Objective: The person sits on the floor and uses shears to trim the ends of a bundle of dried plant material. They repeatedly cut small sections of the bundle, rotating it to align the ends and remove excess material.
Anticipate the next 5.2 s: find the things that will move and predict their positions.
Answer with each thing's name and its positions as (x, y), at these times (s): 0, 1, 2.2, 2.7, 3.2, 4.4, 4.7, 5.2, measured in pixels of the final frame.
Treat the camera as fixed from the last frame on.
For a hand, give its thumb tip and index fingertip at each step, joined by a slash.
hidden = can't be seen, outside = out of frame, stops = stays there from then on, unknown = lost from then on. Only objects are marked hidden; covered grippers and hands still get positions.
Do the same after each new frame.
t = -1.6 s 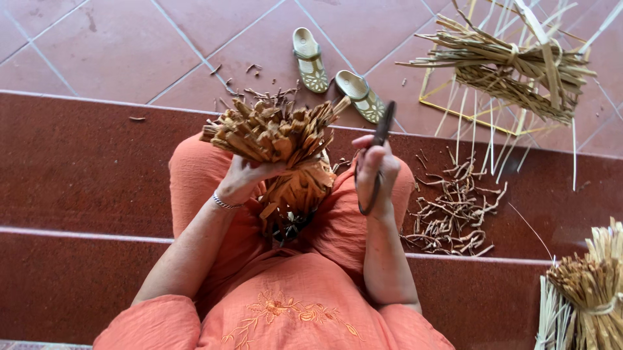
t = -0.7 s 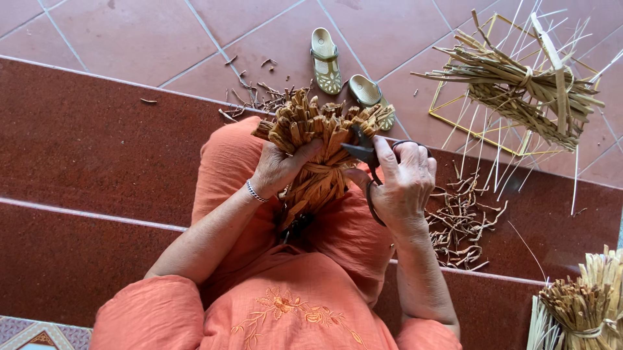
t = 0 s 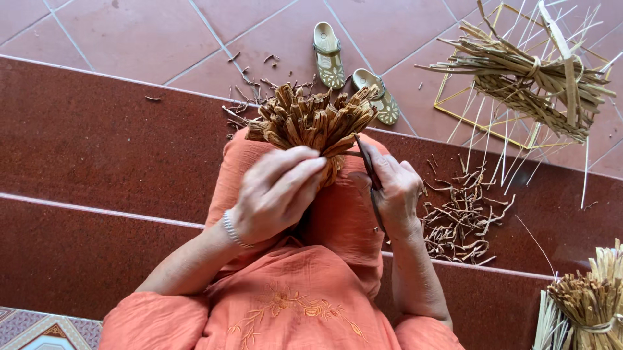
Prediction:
dark metal shears: (371, 173) (357, 171) (356, 169) (406, 156) (342, 183) (330, 177) (361, 163) (307, 193)
left hand: (316, 173)/(309, 150) (339, 144)/(345, 138) (339, 149)/(342, 144) (319, 171)/(309, 150) (290, 124)/(273, 115) (306, 152)/(310, 147) (297, 161)/(298, 150) (262, 124)/(261, 112)
right hand: (351, 169)/(367, 143) (337, 177)/(363, 133) (340, 177)/(361, 142) (383, 152)/(407, 128) (318, 201)/(338, 156) (317, 186)/(332, 154) (349, 174)/(346, 146) (290, 200)/(301, 167)

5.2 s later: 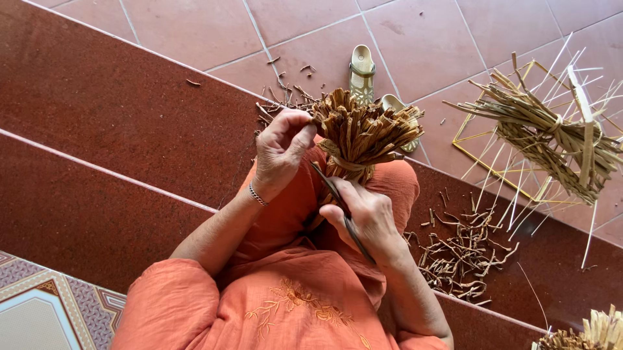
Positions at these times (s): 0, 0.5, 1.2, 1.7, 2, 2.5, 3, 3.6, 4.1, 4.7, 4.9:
tied bundle of brown dried stalks: (358, 138) (362, 136) (366, 139) (365, 141) (360, 147) (361, 148) (371, 142) stops
dark metal shears: (341, 202) (361, 187) (357, 186) (357, 185) (389, 189) (385, 182) (384, 185) (390, 180) (384, 178) (421, 170) (426, 173)
left hand: (310, 129)/(311, 118) (320, 146)/(326, 138) (336, 156)/(340, 152) (336, 163)/(337, 159) (323, 152)/(322, 133) (327, 136)/(333, 124) (378, 137)/(366, 125) (369, 146)/(367, 142) (369, 145)/(367, 142) (367, 154)/(358, 156) (371, 141)/(360, 135)
right hand: (325, 206)/(337, 177) (349, 186)/(350, 158) (335, 192)/(364, 160) (339, 191)/(361, 165) (382, 193)/(377, 173) (381, 180)/(376, 177) (379, 185)/(376, 177) (363, 185)/(397, 157) (361, 182)/(395, 153) (413, 171)/(405, 158) (422, 180)/(415, 160)

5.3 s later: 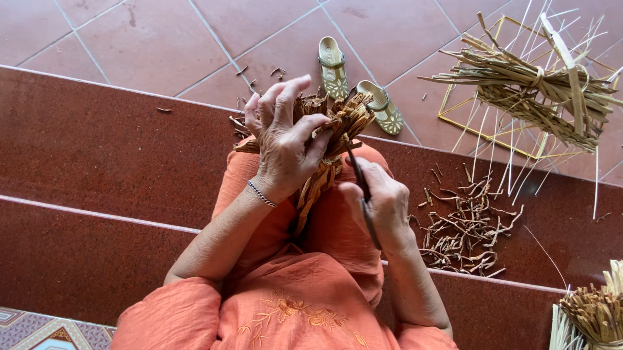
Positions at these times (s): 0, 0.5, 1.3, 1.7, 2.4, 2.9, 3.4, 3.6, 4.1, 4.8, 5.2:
tied bundle of brown dried stalks: (329, 136) (325, 131) (328, 135) (330, 137) (330, 139) (326, 144) (333, 143) (331, 144) (330, 144) (330, 140) (327, 155)
dark metal shears: (361, 183) (351, 163) (349, 167) (375, 167) (350, 186) (361, 175) (365, 174) (364, 174) (356, 168) (396, 165) (376, 177)
left hand: (327, 134)/(325, 122) (327, 139)/(324, 131) (327, 147)/(325, 142) (328, 147)/(314, 152) (330, 140)/(328, 131) (313, 135)/(317, 121) (334, 134)/(333, 124) (331, 136)/(331, 130) (338, 147)/(334, 137) (338, 142)/(325, 138) (339, 124)/(332, 114)
right hand: (345, 183)/(354, 159) (326, 172)/(358, 143) (326, 173)/(353, 151) (365, 168)/(366, 155) (329, 192)/(350, 168) (342, 177)/(361, 158) (345, 176)/(362, 159) (343, 177)/(362, 155) (337, 172)/(359, 145) (387, 166)/(380, 157) (357, 173)/(367, 152)

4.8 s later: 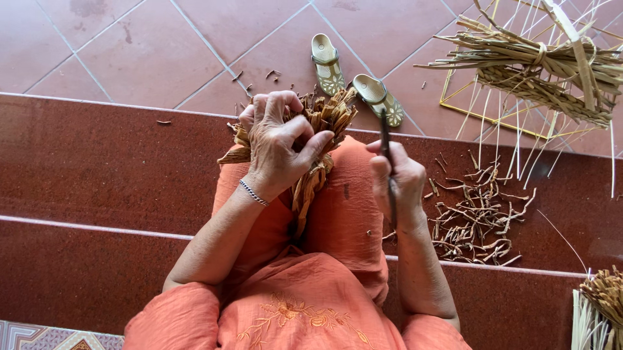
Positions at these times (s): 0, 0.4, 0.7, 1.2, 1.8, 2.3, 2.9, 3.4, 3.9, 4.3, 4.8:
tied bundle of brown dried stalks: (317, 136) (317, 152) (319, 150) (313, 154) (314, 153) (298, 146) (298, 140) (358, 149) (350, 163) (339, 141) (328, 130)
dark metal shears: (386, 156) (366, 170) (364, 164) (349, 158) (345, 155) (381, 138) (346, 156) (393, 201) (398, 187) (411, 149) (399, 144)
left hand: (324, 138)/(310, 135) (324, 119)/(315, 110) (323, 124)/(321, 117) (320, 128)/(321, 122) (324, 129)/(323, 124) (226, 105)/(209, 75) (288, 164)/(287, 144) (361, 172)/(330, 143) (343, 172)/(344, 128) (354, 163)/(342, 122) (344, 158)/(313, 116)
right hand: (377, 158)/(372, 150) (346, 168)/(356, 146) (341, 167)/(359, 145) (325, 164)/(352, 133) (328, 157)/(345, 146) (357, 143)/(366, 129) (308, 177)/(329, 140) (353, 168)/(357, 149) (383, 156)/(364, 135) (410, 127)/(402, 123) (374, 142)/(415, 110)

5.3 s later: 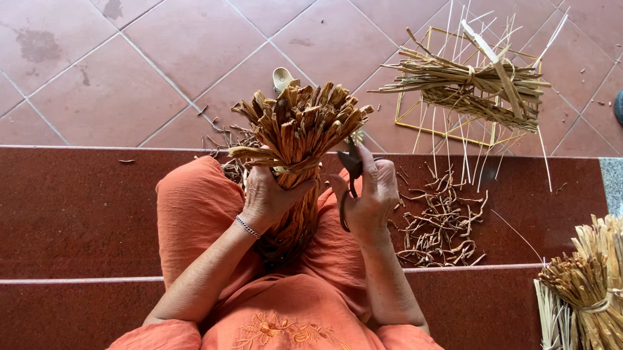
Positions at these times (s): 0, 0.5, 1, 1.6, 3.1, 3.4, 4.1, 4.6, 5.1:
tied bundle of brown dried stalks: (296, 157) (307, 162) (310, 163) (320, 156) (309, 156) stops
dark metal shears: (352, 171) (369, 161) (379, 169) (347, 187) (340, 183) (332, 183) stops
left hand: (312, 182)/(285, 154) (322, 193)/(300, 165) (323, 192)/(300, 164) (322, 182)/(308, 149) (307, 148)/(305, 139) (304, 155)/(301, 149) (311, 162)/(306, 149) (312, 163)/(307, 155) (309, 165)/(307, 157)
right hand: (327, 177)/(361, 147) (341, 162)/(386, 130) (363, 167)/(389, 134) (324, 204)/(355, 161) (317, 196)/(335, 161) (307, 201)/(336, 159) (309, 198)/(334, 158) (308, 196)/(337, 155) (305, 204)/(334, 156)

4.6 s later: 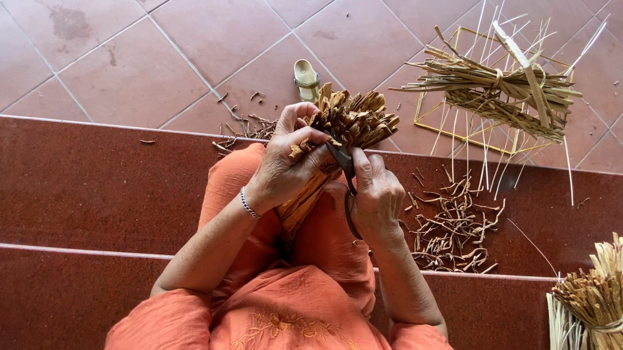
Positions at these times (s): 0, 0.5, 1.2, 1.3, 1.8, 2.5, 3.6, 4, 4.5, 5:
tied bundle of brown dried stalks: (331, 144) (331, 142) (324, 146) (324, 146) (316, 143) (320, 142) stops
dark metal shears: (349, 172) (346, 173) (383, 171) (359, 188) (348, 170) (339, 165) (342, 167) (370, 165) (344, 169) (339, 171)
left hand: (330, 151)/(327, 142) (328, 152)/(326, 143) (309, 135)/(307, 116) (312, 131)/(296, 108) (294, 127)/(288, 109) (303, 140)/(307, 130) (321, 151)/(324, 144) (304, 146)/(303, 117) (303, 142)/(307, 124) (308, 148)/(312, 138)
right hand: (325, 183)/(357, 144) (321, 191)/(354, 145) (375, 178)/(372, 150) (350, 187)/(353, 156) (343, 174)/(341, 166) (312, 180)/(343, 146) (322, 186)/(354, 158) (357, 177)/(359, 157) (335, 175)/(338, 158) (314, 186)/(347, 150)

